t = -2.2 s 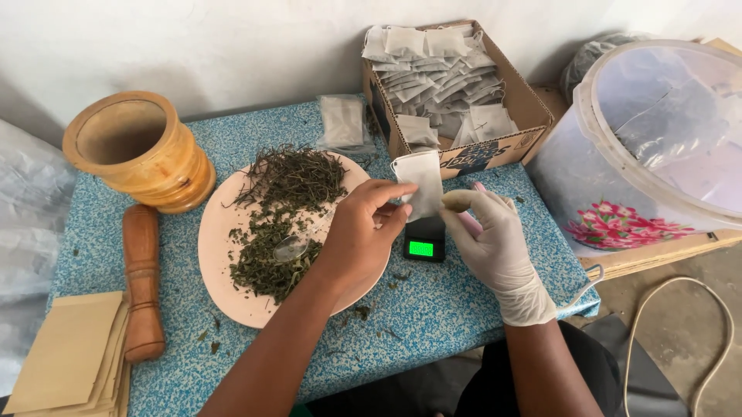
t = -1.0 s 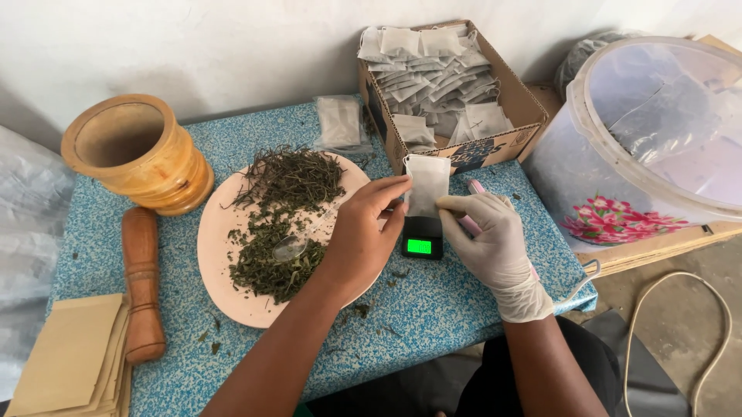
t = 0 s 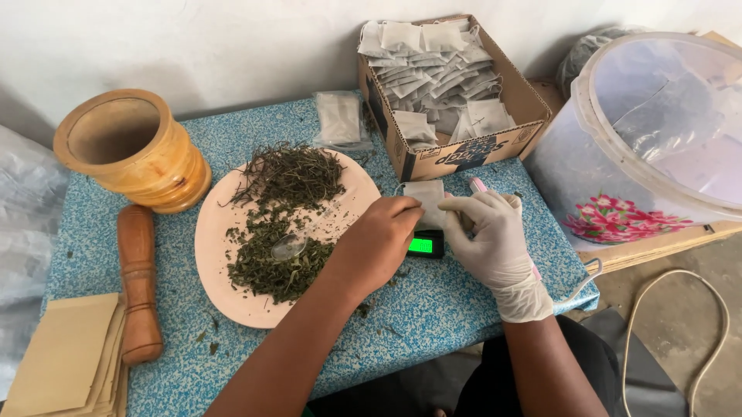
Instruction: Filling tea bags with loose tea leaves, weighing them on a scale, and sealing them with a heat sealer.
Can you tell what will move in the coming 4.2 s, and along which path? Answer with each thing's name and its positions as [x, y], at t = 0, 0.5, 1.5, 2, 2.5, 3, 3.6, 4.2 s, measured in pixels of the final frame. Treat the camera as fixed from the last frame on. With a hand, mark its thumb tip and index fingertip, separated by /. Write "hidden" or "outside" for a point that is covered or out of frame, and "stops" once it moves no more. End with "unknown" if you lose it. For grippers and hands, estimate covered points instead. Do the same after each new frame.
white paper tea bag: [427, 204] [429, 205] [429, 205] [424, 203] [415, 196] [324, 191] [249, 217] [250, 217]
clear plastic spoon: [297, 242] [297, 242] [297, 242] [297, 242] [297, 242] [297, 242] [297, 242] [303, 197]
left hand: [411, 226]/[423, 212] [409, 217]/[422, 205] [413, 217]/[423, 205] [413, 218]/[422, 200] [415, 195]/[407, 187] [312, 189]/[311, 194] [259, 216]/[247, 219] [252, 219]/[249, 221]
right hand: [449, 213]/[440, 209] [461, 207]/[448, 199] [458, 209]/[446, 200] [432, 227]/[432, 212] [426, 219]/[424, 212] [370, 178]/[354, 161] [329, 223]/[331, 210] [344, 191]/[337, 184]

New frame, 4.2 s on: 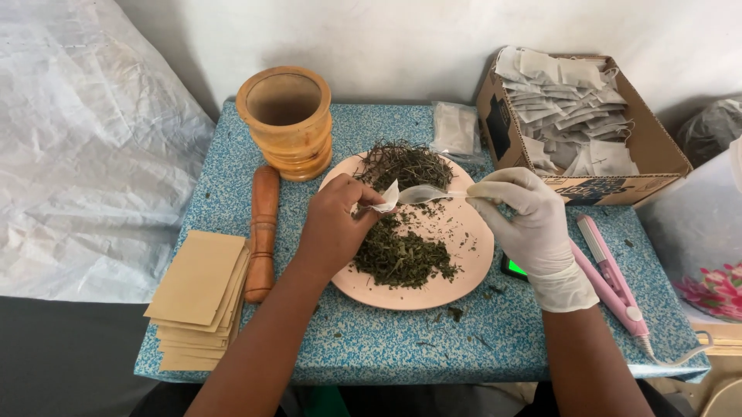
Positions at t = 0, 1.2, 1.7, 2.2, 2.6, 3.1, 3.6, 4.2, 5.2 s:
white paper tea bag: [384, 200] [371, 211] [373, 212] [372, 211] [382, 213] [398, 217] [391, 210] [391, 205] [395, 223]
clear plastic spoon: [443, 193] [461, 210] [431, 224] [445, 201] [442, 199] [430, 213] [437, 205] [435, 205] hidden
left hand: [384, 202]/[381, 204] [392, 211]/[380, 194] [394, 213]/[382, 195] [393, 208]/[382, 191] [403, 213]/[392, 192] [405, 217]/[406, 192] [392, 209]/[397, 180] [407, 211]/[394, 170] [408, 227]/[412, 166]
right hand: [471, 197]/[469, 188] [484, 182]/[490, 173] [448, 193]/[457, 192] [483, 176]/[488, 171] [485, 178]/[490, 171] [445, 207]/[457, 199] [465, 208]/[483, 195] [450, 220]/[472, 217] [415, 217]/[404, 192]

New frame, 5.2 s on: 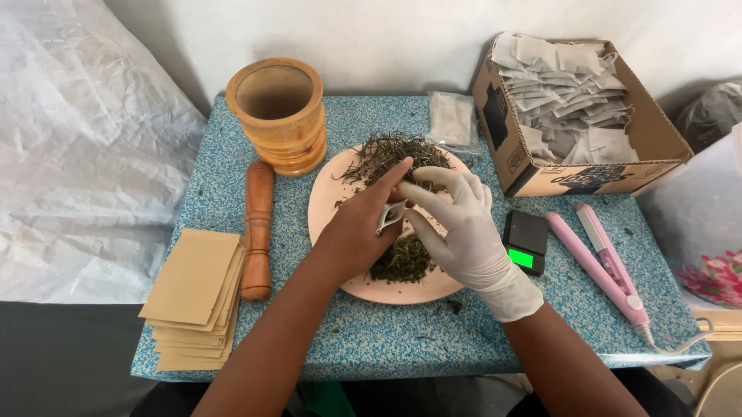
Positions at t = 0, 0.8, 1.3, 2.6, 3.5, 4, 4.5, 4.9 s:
white paper tea bag: [391, 217] [370, 194] [386, 185] [400, 172] [519, 203] [536, 221] [535, 226] [541, 224]
left hand: [404, 220]/[407, 158] [401, 200]/[373, 133] [403, 200]/[387, 151] [380, 184]/[368, 163] [504, 203]/[514, 196] [526, 222]/[526, 224] [523, 219]/[522, 218] [524, 226]/[539, 215]
right hand: [411, 210]/[400, 184] [402, 223]/[402, 195] [397, 180]/[398, 180] [401, 177]/[411, 173] [518, 204]/[518, 193] [538, 225]/[533, 212] [543, 220]/[539, 209] [550, 219]/[550, 208]

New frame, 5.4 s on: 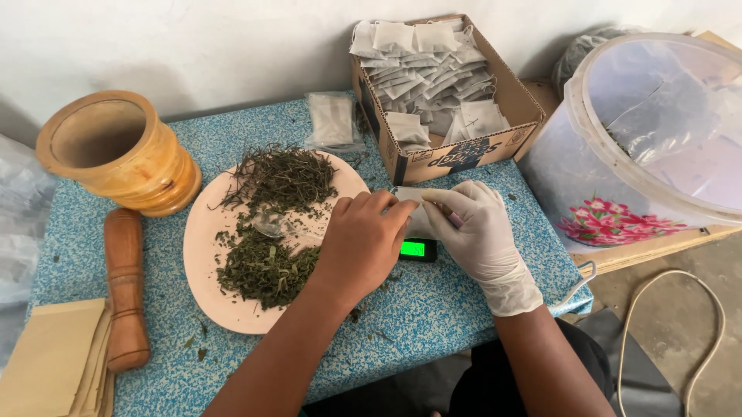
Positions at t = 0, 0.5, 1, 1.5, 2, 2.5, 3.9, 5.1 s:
white paper tea bag: [416, 213] [416, 213] [416, 213] [414, 213] [414, 213] [412, 201] [392, 184] [390, 197]
pink heat sealer: [454, 219] [454, 219] [454, 219] [454, 219] [454, 219] [454, 219] [415, 189] [414, 194]
left hand: [403, 221]/[413, 207] [403, 220]/[411, 206] [402, 219]/[409, 205] [402, 221]/[409, 207] [400, 213]/[401, 201] [395, 197]/[382, 178] [387, 191]/[391, 183] [416, 207]/[405, 175]
right hand: [429, 207]/[425, 195] [430, 208]/[424, 195] [429, 208]/[425, 195] [423, 217]/[426, 207] [424, 221]/[432, 218] [432, 200]/[437, 187] [412, 211]/[422, 162] [408, 209]/[413, 173]

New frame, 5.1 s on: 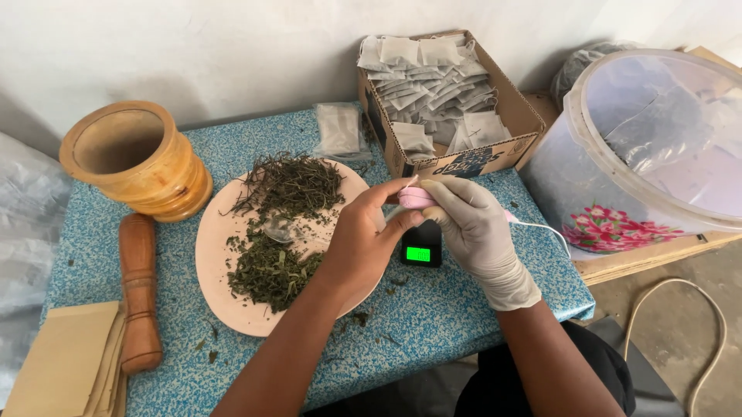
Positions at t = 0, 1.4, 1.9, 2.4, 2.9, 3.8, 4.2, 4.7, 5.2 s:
pink heat sealer: [423, 199] [435, 190] stops
left hand: [424, 212]/[413, 181] [406, 211]/[362, 148] [409, 216]/[377, 154] [408, 216]/[379, 154] [407, 216]/[380, 154] [408, 214]/[393, 169] [404, 213]/[389, 203] [403, 212]/[389, 200] [410, 208]/[403, 197]
right hand: [416, 214]/[420, 180] [428, 204]/[434, 176] [433, 202]/[442, 175] stops

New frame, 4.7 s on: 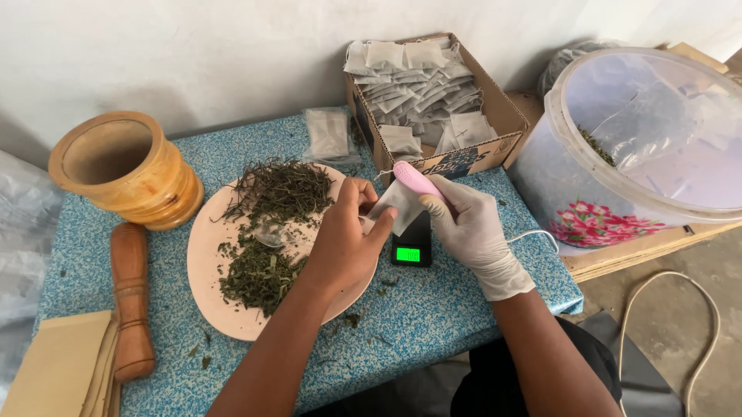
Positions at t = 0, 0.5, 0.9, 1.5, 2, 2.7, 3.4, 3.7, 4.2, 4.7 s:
left hand: [389, 212]/[375, 201] [395, 209]/[389, 198] [398, 211]/[389, 197] [399, 214]/[390, 195] [400, 215]/[392, 197] [401, 214]/[395, 200] [398, 214]/[398, 208] [398, 215]/[399, 208] [395, 218]/[395, 195] [396, 210]/[402, 205]
right hand: [420, 198]/[425, 176] [419, 199]/[424, 175] [418, 199]/[424, 175] [414, 198]/[418, 176] [417, 195]/[419, 177] [412, 190]/[410, 176] [416, 182]/[407, 174] [421, 182]/[410, 178] [413, 178]/[410, 210] [421, 185]/[420, 210]

